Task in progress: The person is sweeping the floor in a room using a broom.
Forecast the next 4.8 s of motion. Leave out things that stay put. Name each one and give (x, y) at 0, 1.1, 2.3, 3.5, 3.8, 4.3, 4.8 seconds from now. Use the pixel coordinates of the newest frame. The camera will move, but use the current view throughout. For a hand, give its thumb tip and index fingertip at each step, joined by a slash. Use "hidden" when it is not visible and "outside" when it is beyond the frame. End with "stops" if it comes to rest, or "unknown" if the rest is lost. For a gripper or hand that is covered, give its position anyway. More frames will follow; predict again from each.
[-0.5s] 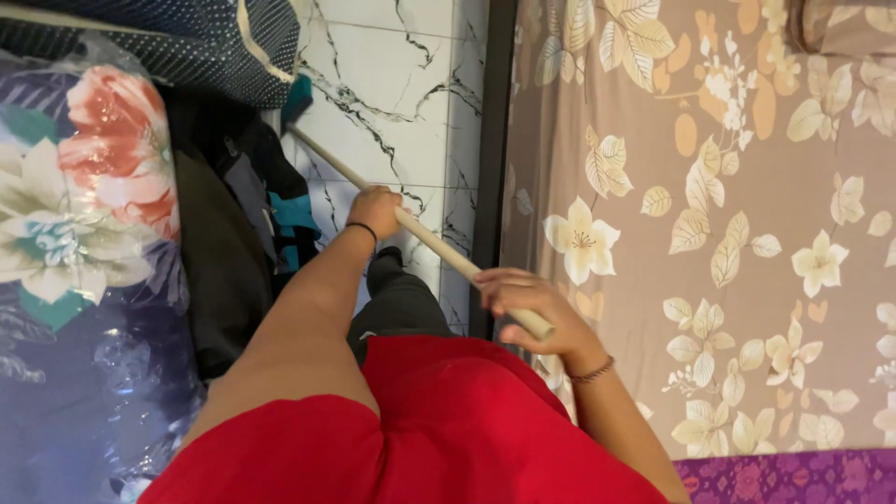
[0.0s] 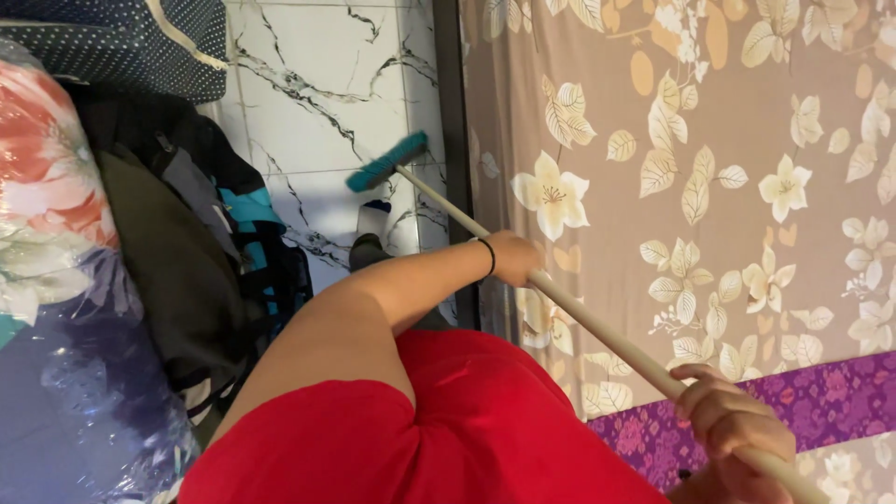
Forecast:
broom with teal head and cream handle: (539, 280) (508, 246) outside (383, 86) (367, 68) (374, 385) (405, 336)
left hand: (527, 279)/(522, 265) (494, 246)/(493, 242) (421, 66)/(420, 31) (533, 173)/(495, 125) (452, 168)/(428, 159) outside outside
right hand: (765, 463)/(700, 441) (638, 397)/(611, 388) (407, 101)/(415, 45) (372, 170)/(389, 139) (358, 113)/(359, 94) (374, 369)/(371, 354) (385, 325)/(396, 297)

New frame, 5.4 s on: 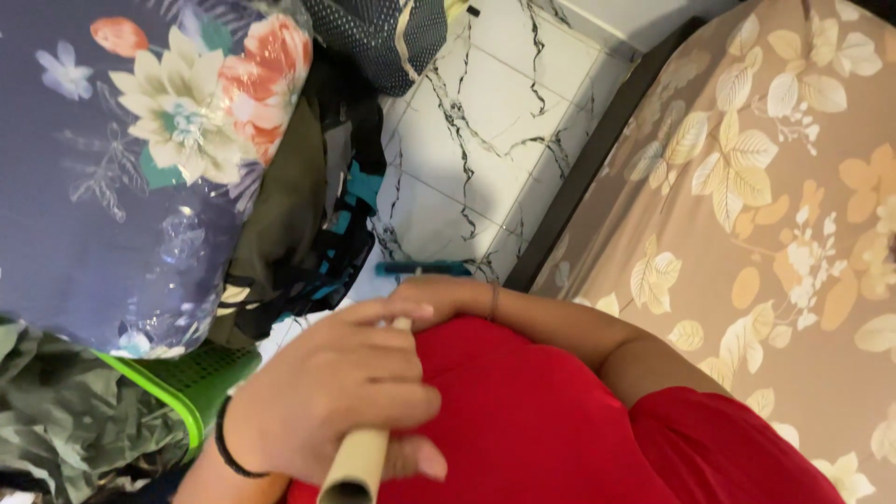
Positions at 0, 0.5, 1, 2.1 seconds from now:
broom with teal head and cream handle: (402, 325) (472, 206) (313, 429) (345, 336)
left hand: (434, 472)/(410, 423) (442, 332)/(431, 320) outside (320, 482)/(313, 465)
right hand: (398, 334)/(396, 322) (467, 212)/(466, 200) (329, 398)/(345, 384) (358, 311)/(368, 301)

